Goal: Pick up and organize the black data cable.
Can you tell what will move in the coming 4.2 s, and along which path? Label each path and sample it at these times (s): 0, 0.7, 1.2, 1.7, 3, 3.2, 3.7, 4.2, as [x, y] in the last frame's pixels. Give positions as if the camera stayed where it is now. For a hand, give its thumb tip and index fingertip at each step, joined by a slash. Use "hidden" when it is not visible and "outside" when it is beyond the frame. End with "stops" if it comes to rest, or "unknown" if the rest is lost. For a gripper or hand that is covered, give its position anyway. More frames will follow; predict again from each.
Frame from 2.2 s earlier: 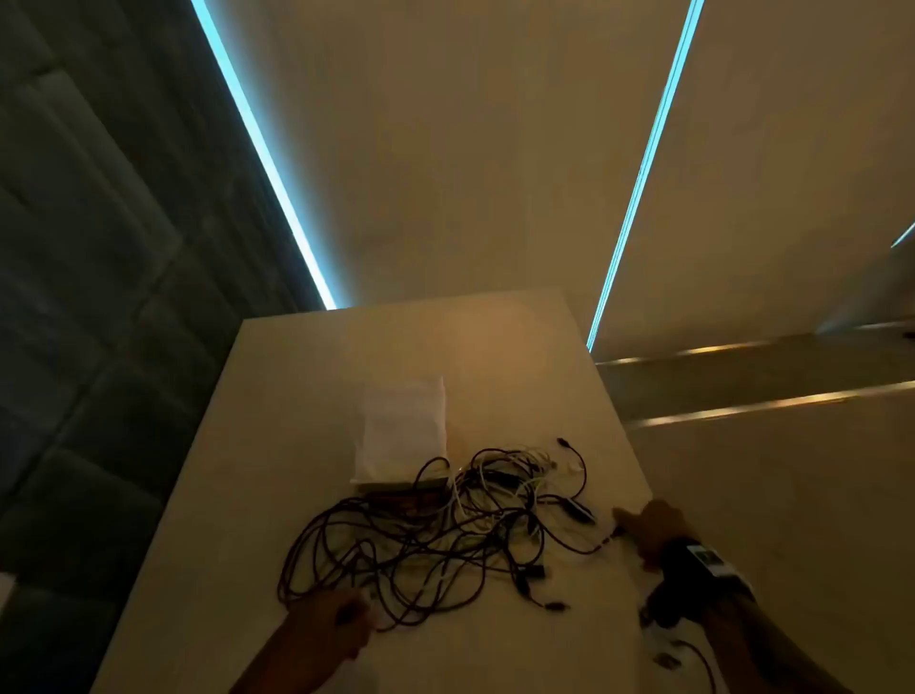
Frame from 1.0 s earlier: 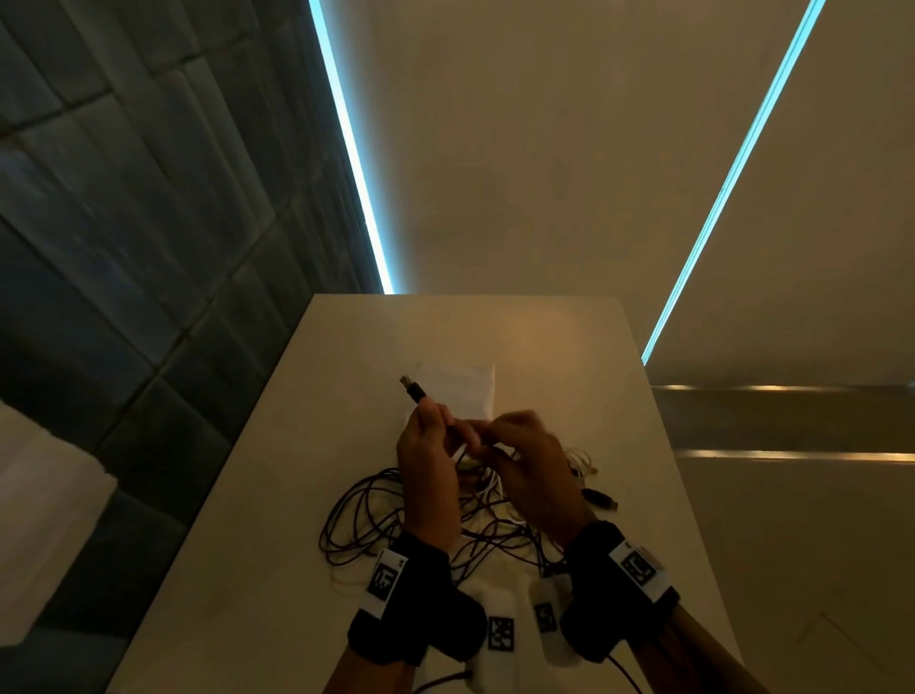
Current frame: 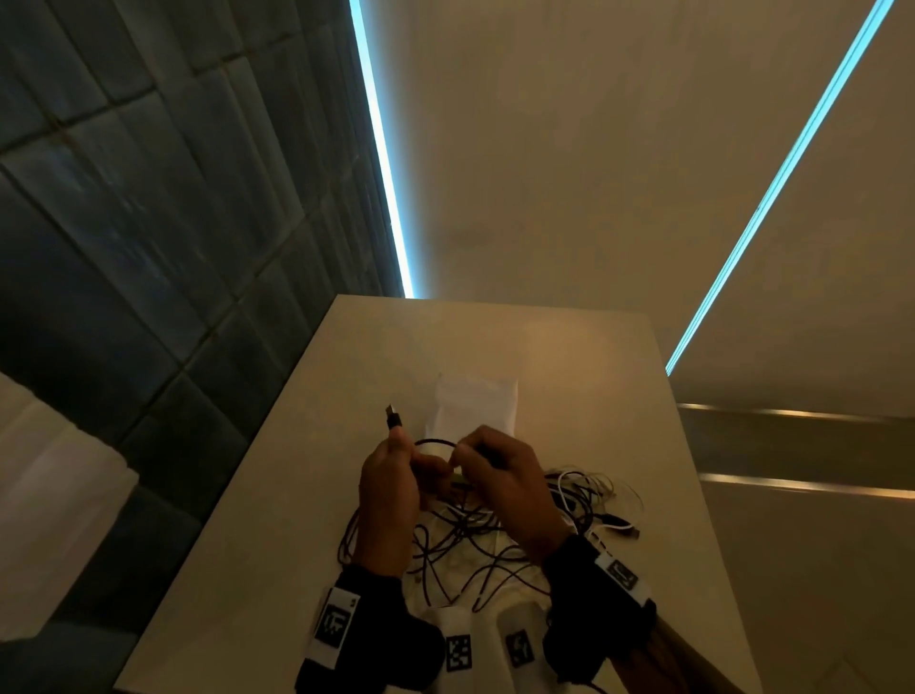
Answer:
black data cable: [446, 501] [439, 502] [411, 502] [409, 514] [422, 513] [415, 514] [404, 491] [401, 501]
left hand: [396, 426]/[426, 458] [390, 397]/[409, 429] [347, 389]/[373, 421] [390, 403]/[416, 434] [380, 409]/[399, 441] [381, 412]/[407, 438] [325, 389]/[348, 416] [330, 408]/[353, 435]
right hand: [462, 447]/[460, 467] [464, 500]/[468, 529] [462, 499]/[461, 522] [430, 468]/[433, 474] [459, 447]/[456, 464] [441, 449]/[442, 464] [459, 511]/[465, 542] [465, 520]/[465, 546]

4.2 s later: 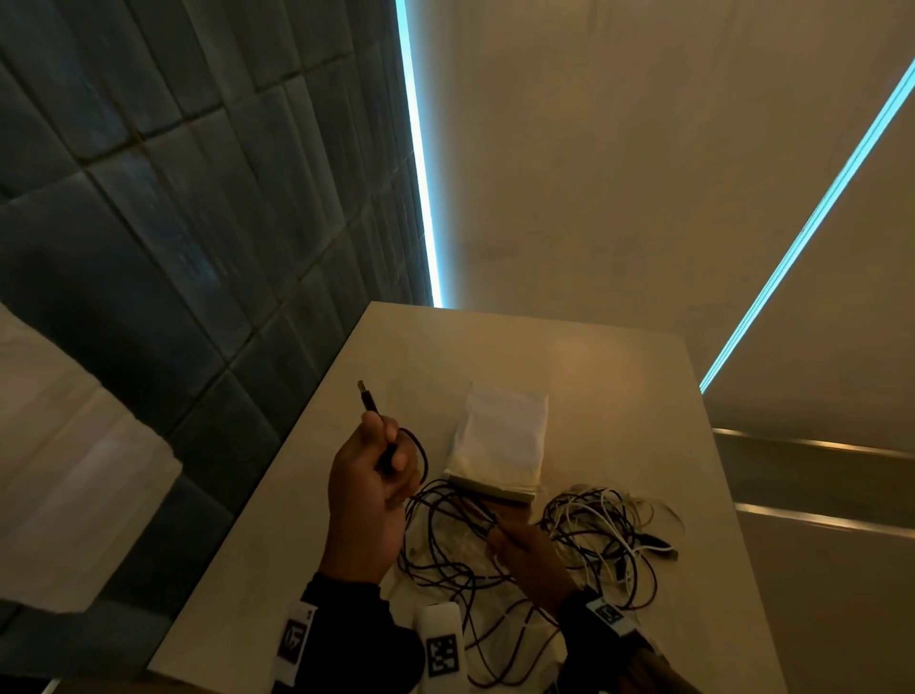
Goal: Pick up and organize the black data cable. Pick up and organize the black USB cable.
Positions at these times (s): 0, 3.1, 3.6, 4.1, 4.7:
black data cable: [433, 508] [652, 638] [602, 604] [545, 560] [542, 569]
left hand: [372, 412]/[394, 440] [612, 489]/[625, 519] [517, 433]/[531, 457] [512, 419]/[522, 443] [500, 419]/[515, 440]
right hand: [492, 532]/[492, 559] [718, 686]/[701, 668] unknown

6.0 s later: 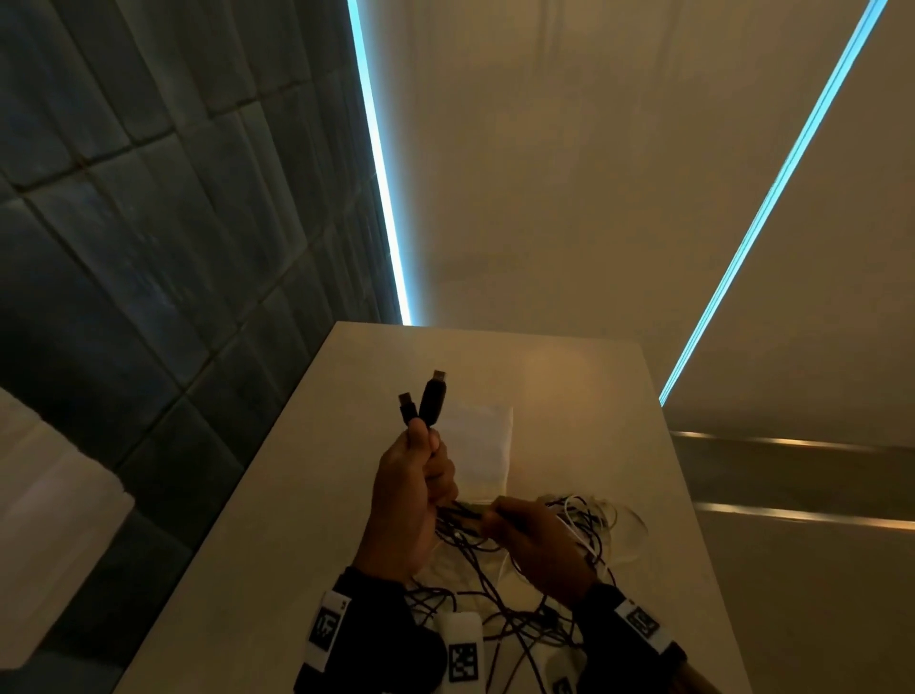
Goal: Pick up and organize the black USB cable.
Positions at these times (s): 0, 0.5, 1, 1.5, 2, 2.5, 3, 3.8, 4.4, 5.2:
black data cable: [479, 575] [465, 573] [478, 577] [465, 575] [463, 577] [479, 578] [449, 573] [471, 571] [444, 569] [462, 569]
black USB cable with thick plug: [475, 518] [475, 535] [443, 498] [445, 524] [440, 491] [434, 498] [430, 524] [422, 488] [412, 499] [416, 484]
left hand: [416, 418]/[434, 448] [392, 429]/[408, 453] [402, 417]/[418, 440] [376, 422]/[394, 443] [373, 430]/[388, 452] [390, 419]/[408, 445] [362, 416]/[378, 443] [400, 425]/[416, 450] [361, 418]/[377, 442] [390, 422]/[412, 449]
right hand: [483, 513]/[485, 537] [515, 548]/[515, 576] [457, 517]/[463, 537] [492, 546]/[498, 578] [507, 495]/[504, 513] [454, 508]/[464, 536] [488, 561]/[489, 592] [444, 510]/[449, 525] [481, 538]/[484, 567] [428, 474]/[440, 512]

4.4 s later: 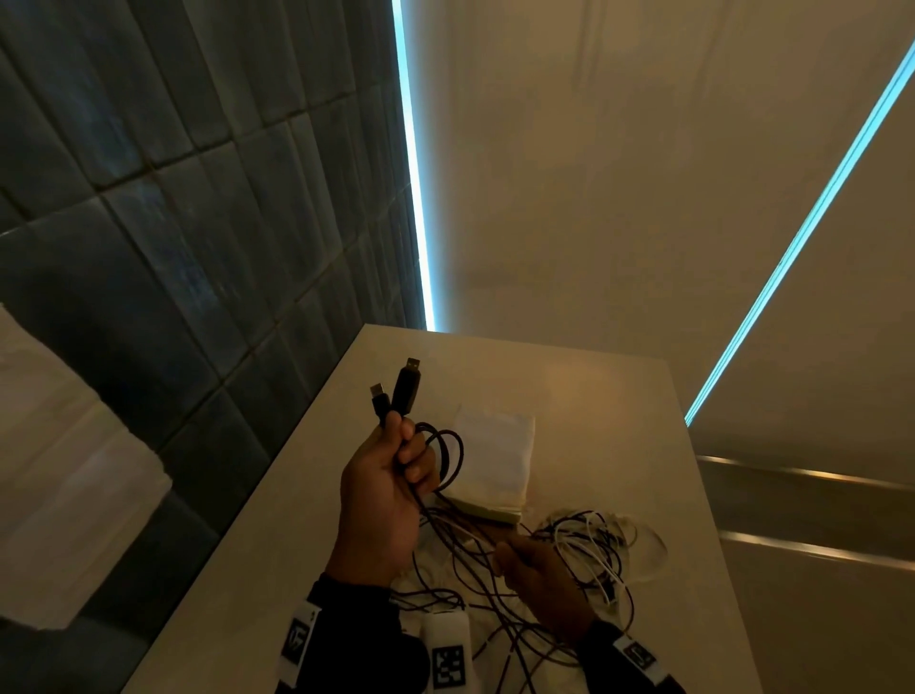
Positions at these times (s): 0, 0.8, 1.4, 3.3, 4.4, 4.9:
black data cable: [466, 568] [483, 570] [472, 560] hidden [579, 600] [548, 563]
black USB cable with thick plug: [443, 494] [450, 479] [443, 482] hidden [570, 561] [532, 544]
left hand: [392, 416]/[407, 439] [420, 421]/[439, 449] [395, 419]/[405, 441] unknown
right hand: [500, 544]/[502, 573] [453, 475]/[464, 513] [477, 512]/[484, 548] unknown

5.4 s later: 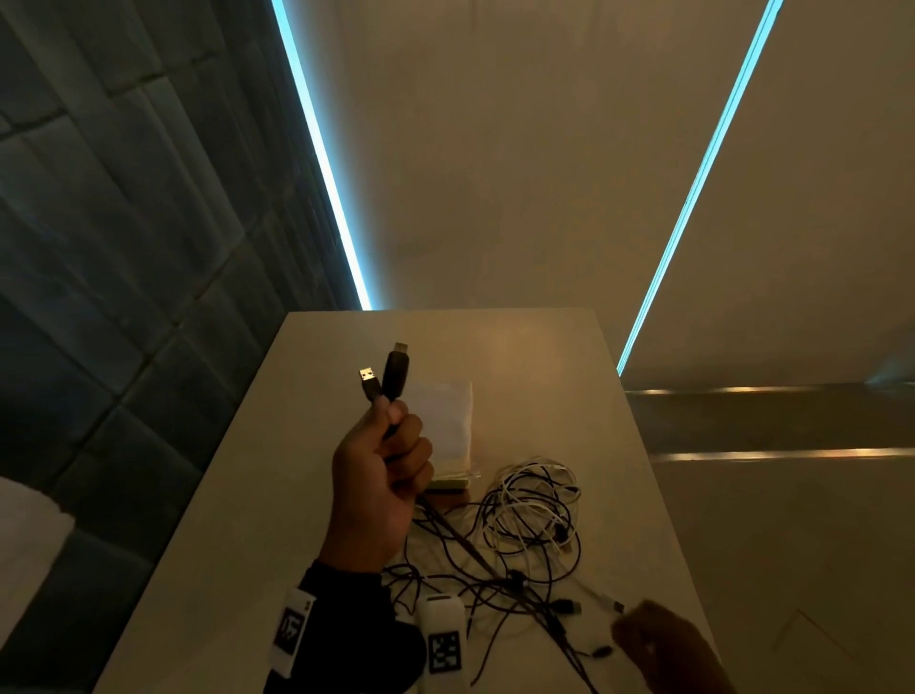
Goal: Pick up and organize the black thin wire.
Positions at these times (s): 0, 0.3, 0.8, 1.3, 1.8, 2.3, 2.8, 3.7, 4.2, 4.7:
black data cable: [472, 551] [455, 557] [452, 550] [457, 546] [445, 535] [416, 549] [436, 545] [414, 553] [428, 545] [407, 547]
black USB cable with thick plug: [457, 537] [449, 539] [446, 532] [450, 530] [436, 519] [410, 531] [427, 527] [403, 537] [419, 530] [398, 531]
thin black wire: [508, 587] [510, 585] [525, 553] [472, 530] [457, 524] [437, 504] [405, 473] [429, 506] [401, 475] [423, 512]
left hand: [384, 401]/[396, 424] [390, 400]/[408, 419] [411, 408]/[424, 430] [424, 412]/[446, 427] [392, 395]/[420, 425] [347, 395]/[368, 423] [361, 401]/[382, 426] [339, 411]/[362, 436] [348, 403]/[375, 429] [335, 402]/[357, 429]
right hand: [621, 603]/[627, 601] [556, 623]/[552, 606] [548, 496]/[541, 501] [453, 456]/[452, 466] [445, 466]/[454, 498] [468, 515]/[464, 538] [410, 478]/[419, 498] [469, 512]/[469, 531] [409, 483]/[413, 498] [453, 523]/[459, 542]

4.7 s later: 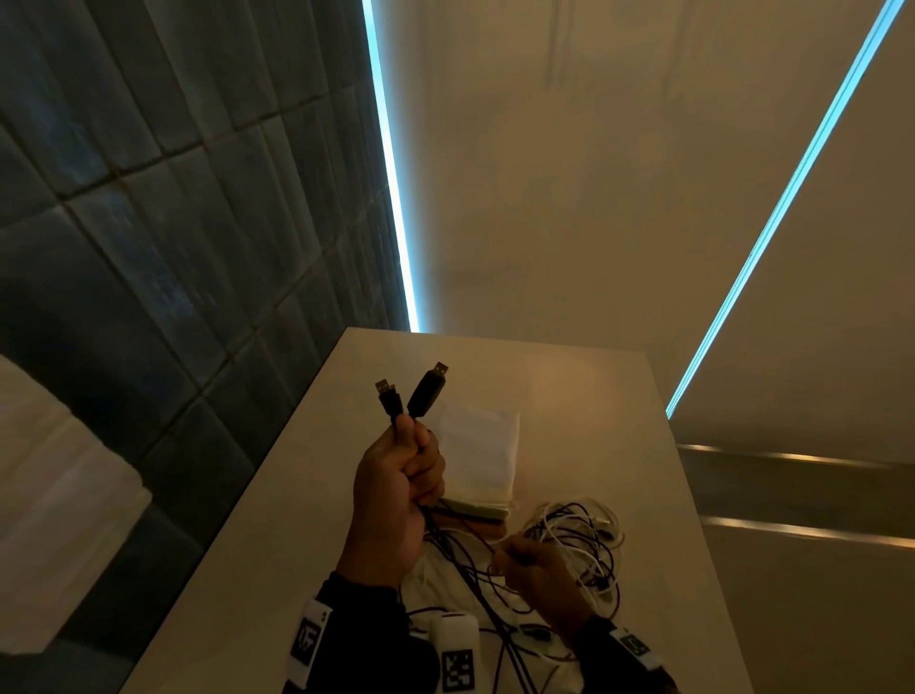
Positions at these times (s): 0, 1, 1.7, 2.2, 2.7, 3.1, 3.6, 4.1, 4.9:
black data cable: [460, 565] [470, 565] [451, 572] [456, 567] [467, 563] [453, 570] [455, 578] [471, 572] [442, 582]
black USB cable with thick plug: [453, 548] [459, 544] [439, 555] [443, 551] [457, 547] [441, 553] [440, 561] [460, 554] [428, 565]
thin black wire: [475, 534] [454, 510] [468, 537] [474, 458] [457, 501] [464, 524] [482, 444] [455, 493] [466, 474]
left hand: [405, 417]/[424, 444] [401, 408]/[422, 435] [396, 416]/[415, 444] [408, 429]/[431, 452] [393, 418]/[412, 444] [375, 418]/[396, 441] [401, 435]/[422, 458] [396, 412]/[416, 440] [384, 432]/[404, 457]
right hand: [495, 552]/[499, 572] [459, 510]/[462, 527] [491, 554]/[495, 577] [481, 461]/[474, 472] [471, 502]/[473, 531] [492, 535]/[498, 564] [492, 451]/[490, 464] [465, 496]/[470, 520] [482, 482]/[485, 498]

